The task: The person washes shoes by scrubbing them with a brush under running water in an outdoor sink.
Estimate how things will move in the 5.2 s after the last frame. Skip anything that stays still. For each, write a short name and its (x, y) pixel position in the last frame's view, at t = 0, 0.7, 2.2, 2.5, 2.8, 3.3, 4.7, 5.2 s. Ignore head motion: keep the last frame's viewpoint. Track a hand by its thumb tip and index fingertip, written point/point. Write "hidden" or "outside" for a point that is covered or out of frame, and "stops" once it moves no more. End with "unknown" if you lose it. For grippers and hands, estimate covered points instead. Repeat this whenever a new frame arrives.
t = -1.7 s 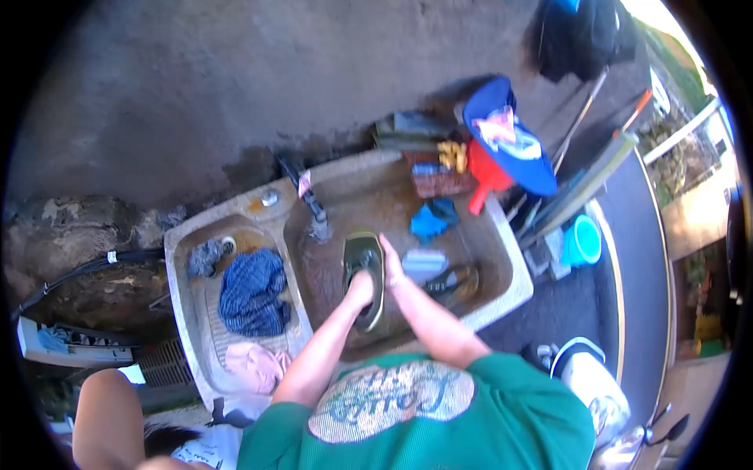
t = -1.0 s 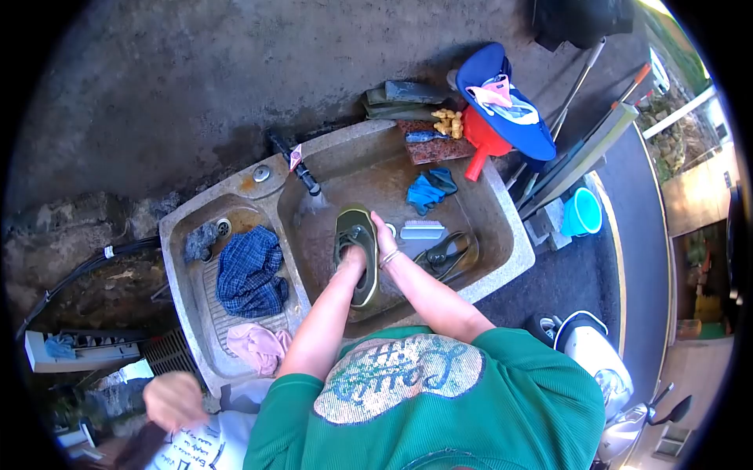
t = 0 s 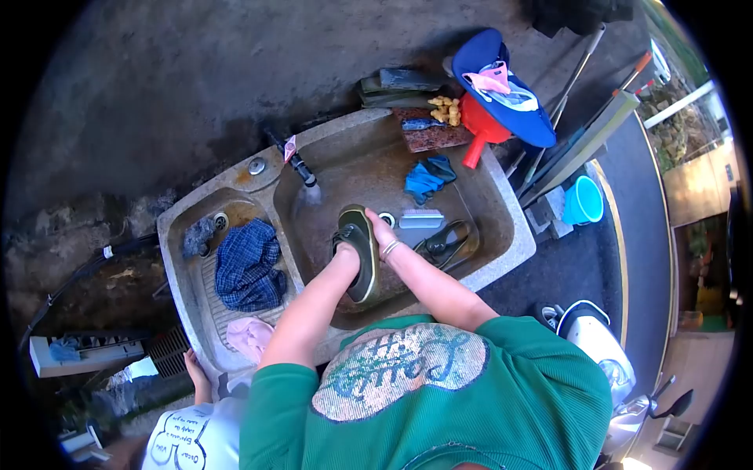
dark green lace-up shoe: (359, 251) (361, 248) (389, 189) (372, 175) (357, 153) (332, 186) (336, 241) (343, 241)
left hand: (372, 248)/(371, 231) (375, 249)/(373, 227) (349, 227)/(353, 223) (365, 231)/(377, 229) (352, 236)/(362, 234) (294, 200)/(301, 200) (355, 219)/(343, 212) (363, 223)/(353, 214)
right hand: (369, 207)/(353, 217) (371, 205)/(356, 213) (427, 153)/(399, 149) (375, 170)/(370, 137) (356, 167)/(363, 135) (371, 168)/(352, 165) (350, 210)/(330, 218) (364, 209)/(339, 218)

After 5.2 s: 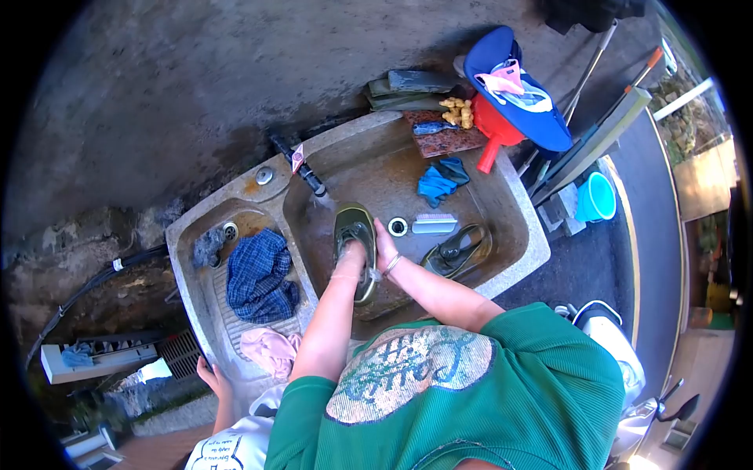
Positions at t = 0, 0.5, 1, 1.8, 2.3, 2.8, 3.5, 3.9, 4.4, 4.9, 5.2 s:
dark green lace-up shoe: (355, 250) (352, 251) (356, 249) (316, 259) (302, 259) (301, 269) (299, 269) (301, 266) stops
white scrubbing brush: (434, 224) (434, 224) (434, 224) (441, 224) (349, 236) (308, 251) (298, 244) (310, 233) (324, 280) (308, 228) (298, 252)
left hand: (375, 232)/(364, 222) (370, 232)/(359, 224) (373, 239)/(365, 225) (297, 242)/(311, 236) (276, 252)/(296, 237) (272, 255)/(301, 240) (270, 258)/(293, 238) (273, 254)/(298, 235) (272, 253)/(300, 235) (275, 250)/(300, 233) (278, 249)/(302, 235)
right hand: (376, 218)/(350, 227) (373, 218)/(350, 227) (377, 215)/(355, 224) (409, 228)/(402, 210) (346, 234)/(342, 200) (298, 267)/(303, 230) (301, 262)/(295, 234) (308, 255)/(306, 230) (318, 284)/(315, 260) (308, 248)/(303, 229) (304, 263)/(294, 246)

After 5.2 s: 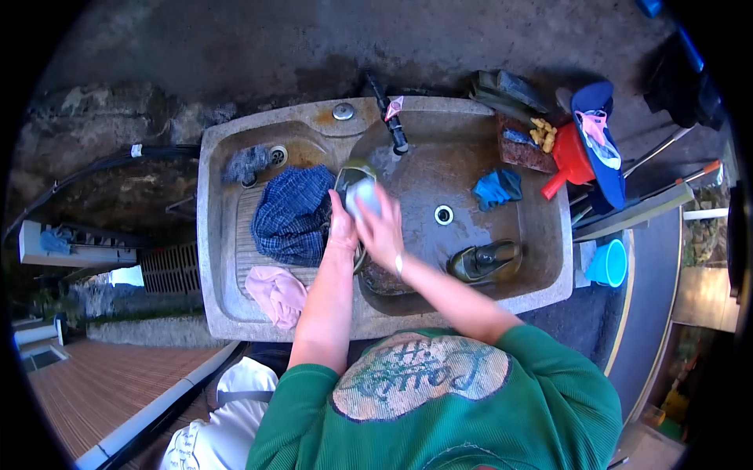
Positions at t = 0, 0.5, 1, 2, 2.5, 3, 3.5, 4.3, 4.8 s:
dark green lace-up shoe: (354, 214) (353, 212) (353, 215) (352, 216) (353, 216) (354, 208) (352, 213) (348, 233) (348, 239)
white scrubbing brush: (364, 201) (360, 161) (355, 189) (355, 166) (372, 179) (377, 230) (369, 182) (381, 190) (375, 176)
left hand: (334, 191)/(366, 186) (328, 190)/(361, 181) (320, 192)/(358, 181) (319, 190)/(353, 177) (321, 190)/(354, 180) (322, 187)/(355, 177) (326, 187)/(356, 178) (356, 200)/(370, 201) (333, 214)/(357, 208)
right hand: (363, 215)/(362, 194) (357, 187)/(353, 164) (355, 205)/(347, 183) (357, 193)/(351, 171) (367, 202)/(364, 179) (374, 237)/(370, 213) (369, 207)/(366, 185) (379, 207)/(381, 184) (364, 193)/(367, 177)

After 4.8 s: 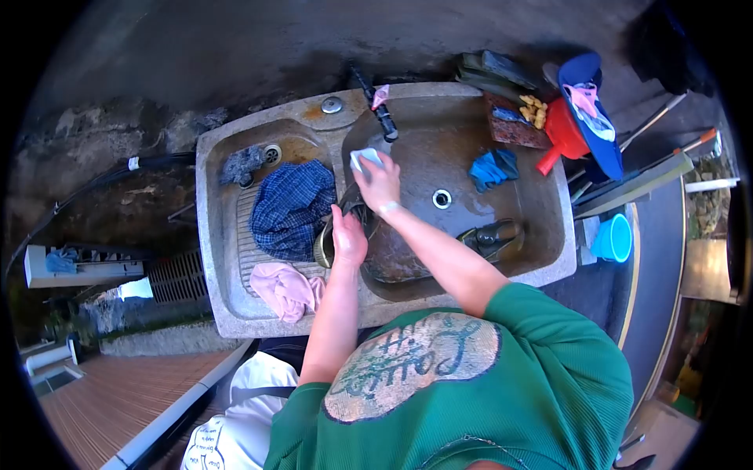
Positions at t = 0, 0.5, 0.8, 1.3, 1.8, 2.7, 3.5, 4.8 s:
white scrubbing brush: (367, 164) (354, 211) (344, 182) (383, 167) (372, 221) (366, 223) (365, 175) (369, 206)
left hand: (329, 206)/(353, 198) (314, 207)/(354, 194) (323, 202)/(351, 191) (350, 191)/(370, 193) (349, 199)/(339, 193) (335, 198)/(334, 188) (351, 186)/(354, 191) (347, 187)/(356, 193)
right hand: (357, 182)/(360, 166) (350, 222)/(346, 205) (344, 202)/(342, 185) (376, 178)/(378, 164) (369, 217)/(372, 200) (355, 217)/(355, 199) (362, 177)/(366, 164) (366, 197)/(368, 182)

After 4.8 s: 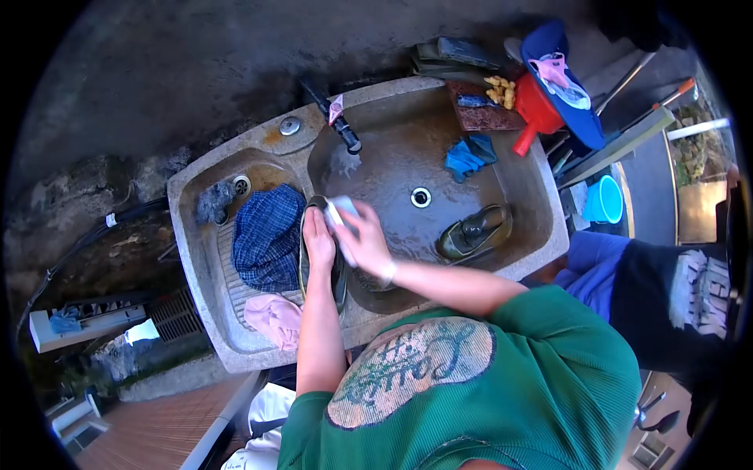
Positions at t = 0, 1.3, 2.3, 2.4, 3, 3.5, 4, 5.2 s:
white scrubbing brush: (342, 226) (333, 200) (330, 204) (329, 182) (340, 229) (333, 188) (343, 185) (330, 225)
left hand: (318, 209)/(328, 213) (325, 213)/(328, 212) (323, 211)/(321, 209) (325, 212)/(325, 214) (319, 210)/(318, 212) (318, 211)/(317, 212) (317, 209)/(314, 208) (312, 207)/(313, 202)
right hand: (338, 218)/(338, 201) (330, 202)/(334, 187) (323, 206)/(324, 191) (323, 184)/(325, 175) (332, 221)/(331, 206) (328, 190)/(328, 178) (339, 170)/(335, 165) (322, 219)/(327, 199)

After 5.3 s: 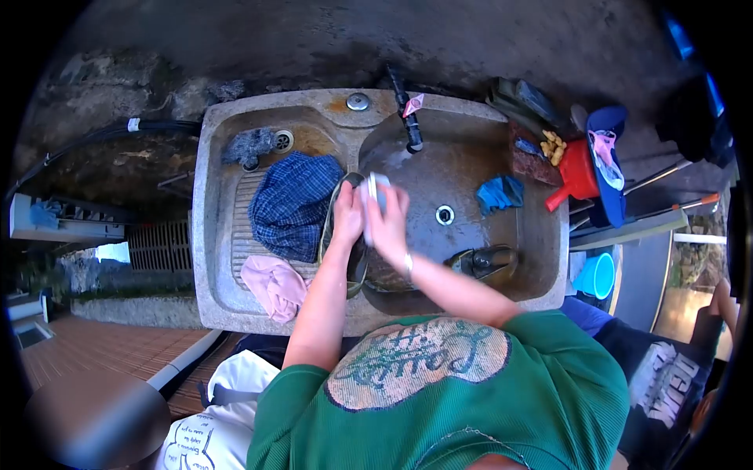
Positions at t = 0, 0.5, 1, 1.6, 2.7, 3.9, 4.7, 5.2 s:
dark green lace-up shoe: (344, 235) (337, 231) (361, 227) (356, 229) (362, 217) (377, 216) (414, 184) (404, 178)
white scrubbing brush: (374, 203) (419, 213) (402, 231) (402, 258) (363, 235) (440, 230) (452, 243) (459, 251)
left hand: (358, 188)/(359, 184) (400, 228)/(394, 222) (384, 257)/(374, 249) (348, 225)/(351, 224) (341, 198)/(367, 192) (402, 200)/(404, 201) (437, 196)/(424, 179) (435, 180)/(425, 166)
right hand: (370, 199)/(379, 183) (410, 218)/(415, 202) (391, 212)/(392, 203) (394, 236)/(397, 224) (360, 229)/(360, 209) (429, 226)/(436, 212) (447, 197)/(437, 197) (441, 163)/(439, 171)

